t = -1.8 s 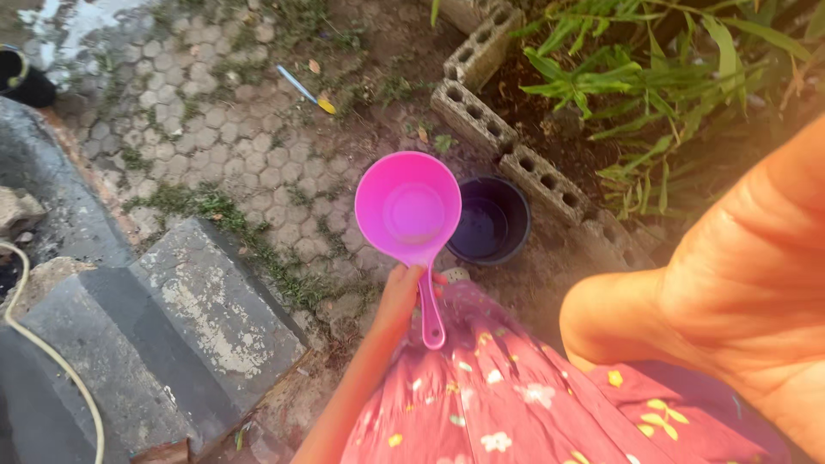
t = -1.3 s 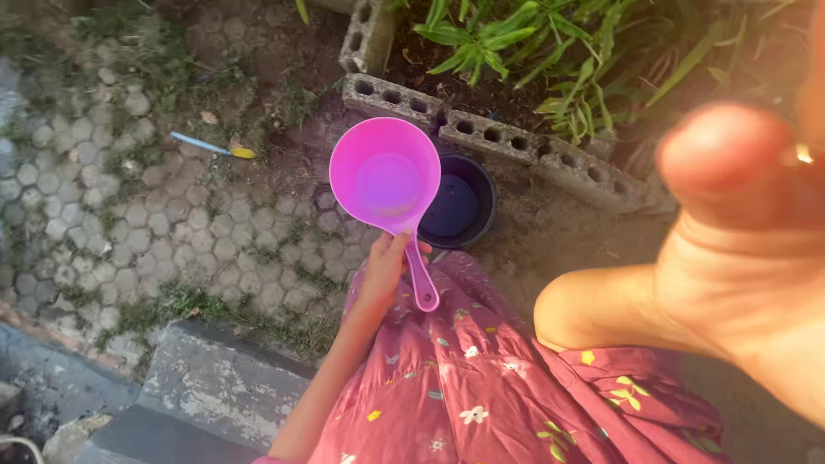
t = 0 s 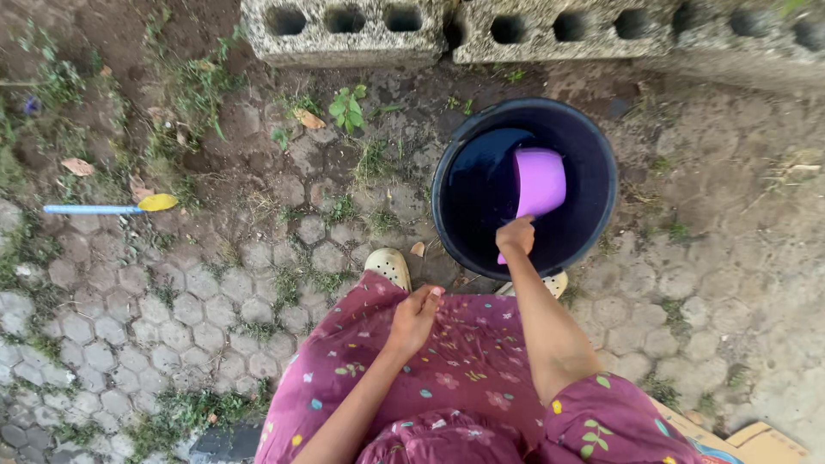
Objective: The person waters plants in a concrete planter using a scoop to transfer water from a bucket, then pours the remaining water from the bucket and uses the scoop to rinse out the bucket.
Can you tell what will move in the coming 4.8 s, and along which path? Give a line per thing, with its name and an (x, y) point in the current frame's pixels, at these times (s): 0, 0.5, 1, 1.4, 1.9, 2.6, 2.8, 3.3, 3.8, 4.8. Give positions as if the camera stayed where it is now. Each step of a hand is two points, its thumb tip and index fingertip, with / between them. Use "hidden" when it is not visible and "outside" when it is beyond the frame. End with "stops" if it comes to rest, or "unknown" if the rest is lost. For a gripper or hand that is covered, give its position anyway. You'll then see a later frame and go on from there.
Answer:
pink plastic water scoop: (538, 187) (483, 193) (581, 290) outside hidden hidden hidden hidden hidden hidden
left hand: (438, 290)/(440, 291) (452, 328)/(449, 326) outside/(484, 455) outside/(351, 462) (252, 462)/(268, 436) outside outside unknown
right hand: (507, 227)/(527, 221) (478, 227)/(484, 237) (552, 375)/(567, 394) outside unknown

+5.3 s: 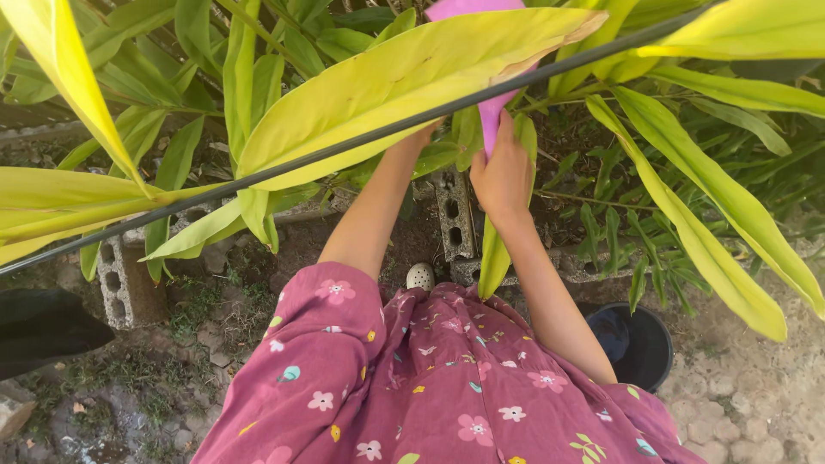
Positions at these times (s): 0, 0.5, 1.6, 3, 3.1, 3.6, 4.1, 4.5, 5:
pink plastic water scoop: (480, 15) (571, 218) outside (739, 431) (756, 437) outside outside outside outside
black plastic bucket: (628, 348) (628, 348) (628, 348) (661, 356) (689, 369) outside outside outside outside
left hand: (421, 80)/(434, 72) (465, 164)/(472, 151) (610, 389)/(614, 390) (658, 365)/(647, 365) (684, 375)/(674, 375) outside outside outside outside
right hand: (485, 153)/(505, 112) (563, 293)/(562, 275) outside (720, 456)/(718, 451) outside/(733, 459) outside outside outside outside

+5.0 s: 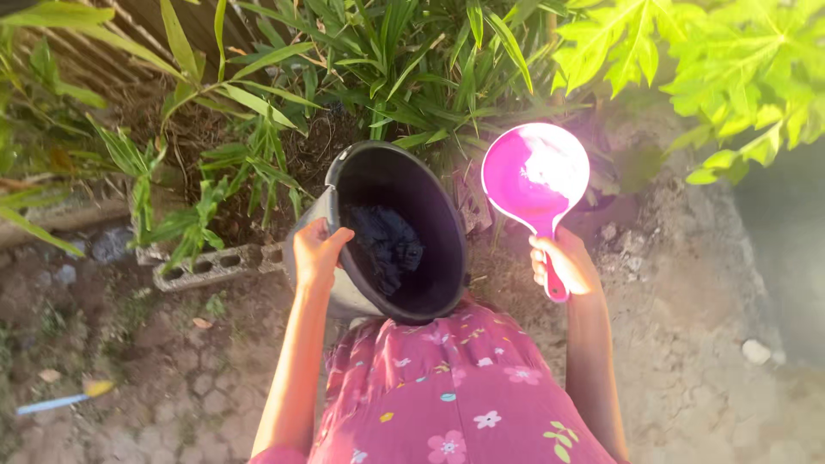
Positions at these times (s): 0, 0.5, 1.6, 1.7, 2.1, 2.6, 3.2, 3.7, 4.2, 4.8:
pink plastic water scoop: (536, 186) (543, 91) (549, 61) (546, 56) (529, 51) (482, 19) (387, 176) (391, 174) (438, 14) (471, 46)
black plastic bucket: (384, 235) (385, 190) (385, 139) (386, 138) (382, 136) (378, 132) (387, 140) (367, 151) (345, 156) (340, 150)
left hand: (350, 227)/(339, 237) (349, 207)/(346, 215) (358, 153)/(348, 153) (362, 151)/(351, 150) (363, 147)/(351, 146) (360, 141)/(349, 141) (359, 130)/(353, 147) (337, 148)/(331, 165) (319, 154)/(313, 173) (314, 152)/(309, 169)
right hand: (531, 240)/(536, 236) (540, 124)/(540, 126) (539, 107)/(542, 103) (540, 100)/(542, 100) (522, 101)/(527, 96) (496, 100)/(505, 78) (426, 198)/(421, 186) (434, 194)/(435, 196) (439, 68)/(445, 62) (477, 88)/(478, 90)

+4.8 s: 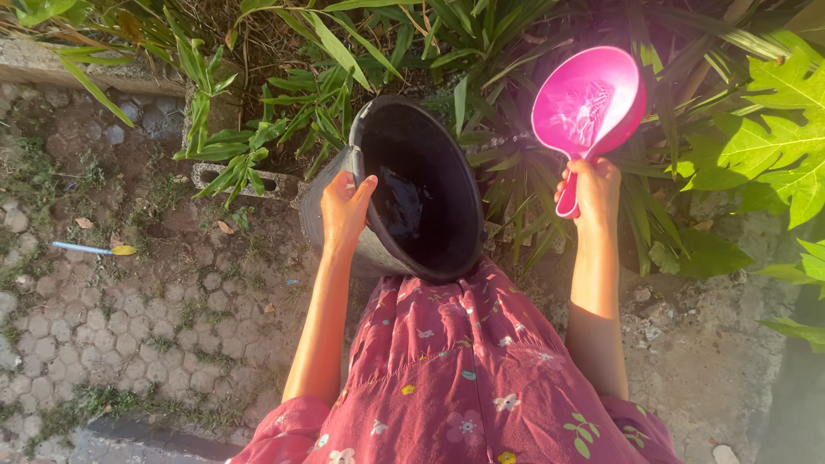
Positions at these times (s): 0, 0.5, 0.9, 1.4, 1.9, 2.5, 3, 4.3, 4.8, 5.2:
pink plastic water scoop: (588, 112) (533, 110) outside (445, 192) (431, 232) (383, 263) (378, 90) (307, 166) (363, 211) (429, 176)
black plastic bucket: (401, 192) (413, 196) (410, 202) (416, 204) (433, 246) (374, 255) (269, 218) (277, 183) (343, 186) (406, 194)
left hand: (374, 176)/(362, 191) (383, 179)/(370, 196) (387, 180)/(376, 195) (396, 183)/(384, 191) (412, 215)/(399, 223) (338, 238)/(332, 249) (246, 204)/(235, 227) (258, 151)/(252, 168) (331, 143)/(315, 163) (381, 166)/(369, 184)
right hand: (574, 162)/(574, 162) (542, 153)/(536, 154) (557, 68)/(600, 28) (495, 256)/(486, 218) (469, 273)/(461, 245) (427, 289)/(413, 287) (384, 155)/(384, 146) (340, 209)/(325, 180) (385, 239)/(381, 232) (472, 228)/(463, 225)

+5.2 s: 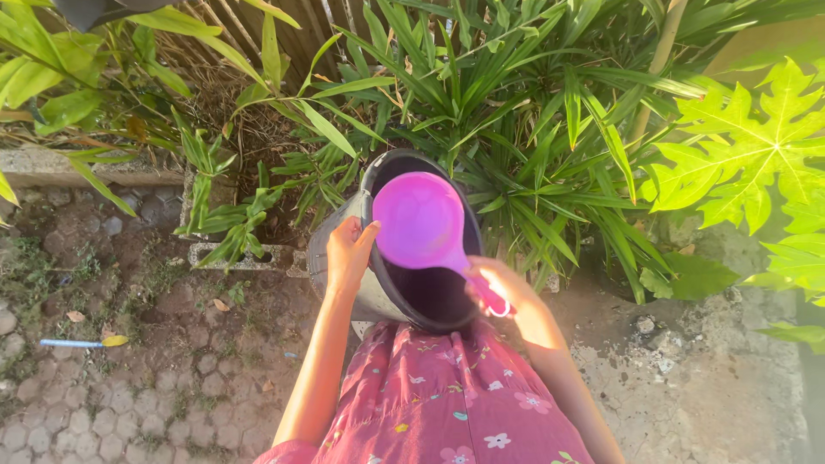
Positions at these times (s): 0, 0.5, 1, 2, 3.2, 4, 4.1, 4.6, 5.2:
pink plastic water scoop: (423, 227) (563, 132) (486, 195) (459, 320) (718, 211) (414, 373) (377, 401) outside outside
black plastic bucket: (404, 245) (434, 244) (462, 246) (478, 295) (541, 294) (430, 391) (386, 421) outside outside
left hand: (378, 222)/(368, 239) (409, 229)/(397, 248) (435, 228)/(424, 245) (470, 261)/(454, 278) (511, 288)/(499, 306) (376, 427)/(390, 441) (337, 462)/outside outside outside
right hand: (468, 270)/(460, 270) (556, 188)/(571, 165) (536, 257)/(535, 223) (483, 344)/(469, 335) (673, 259)/(697, 243) (472, 372)/(464, 370) (437, 397)/(438, 394) outside outside

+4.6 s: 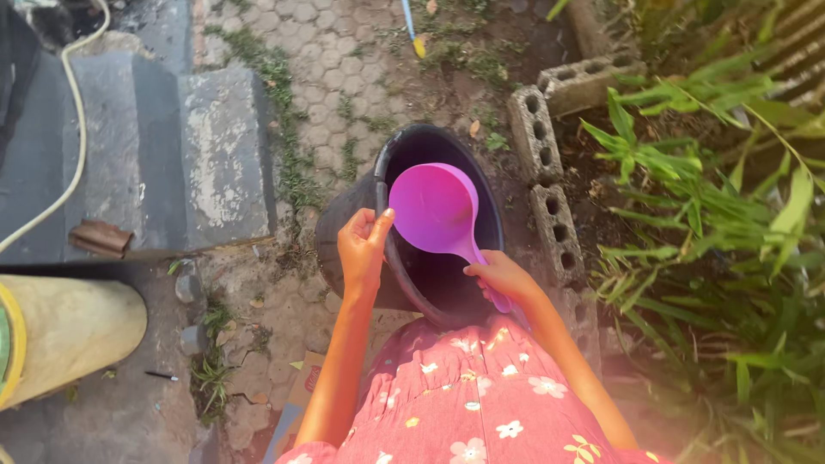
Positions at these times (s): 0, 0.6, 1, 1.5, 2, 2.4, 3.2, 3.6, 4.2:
pink plastic water scoop: (437, 215) outside outside outside outside outside outside outside outside
black plastic bucket: (419, 229) outside outside outside outside outside outside outside outside
left hand: (389, 213)/(388, 226) (200, 6)/(203, 23) outside outside outside outside outside outside outside
right hand: (468, 271)/(472, 271) outside/(351, 6) outside outside outside outside outside outside outside

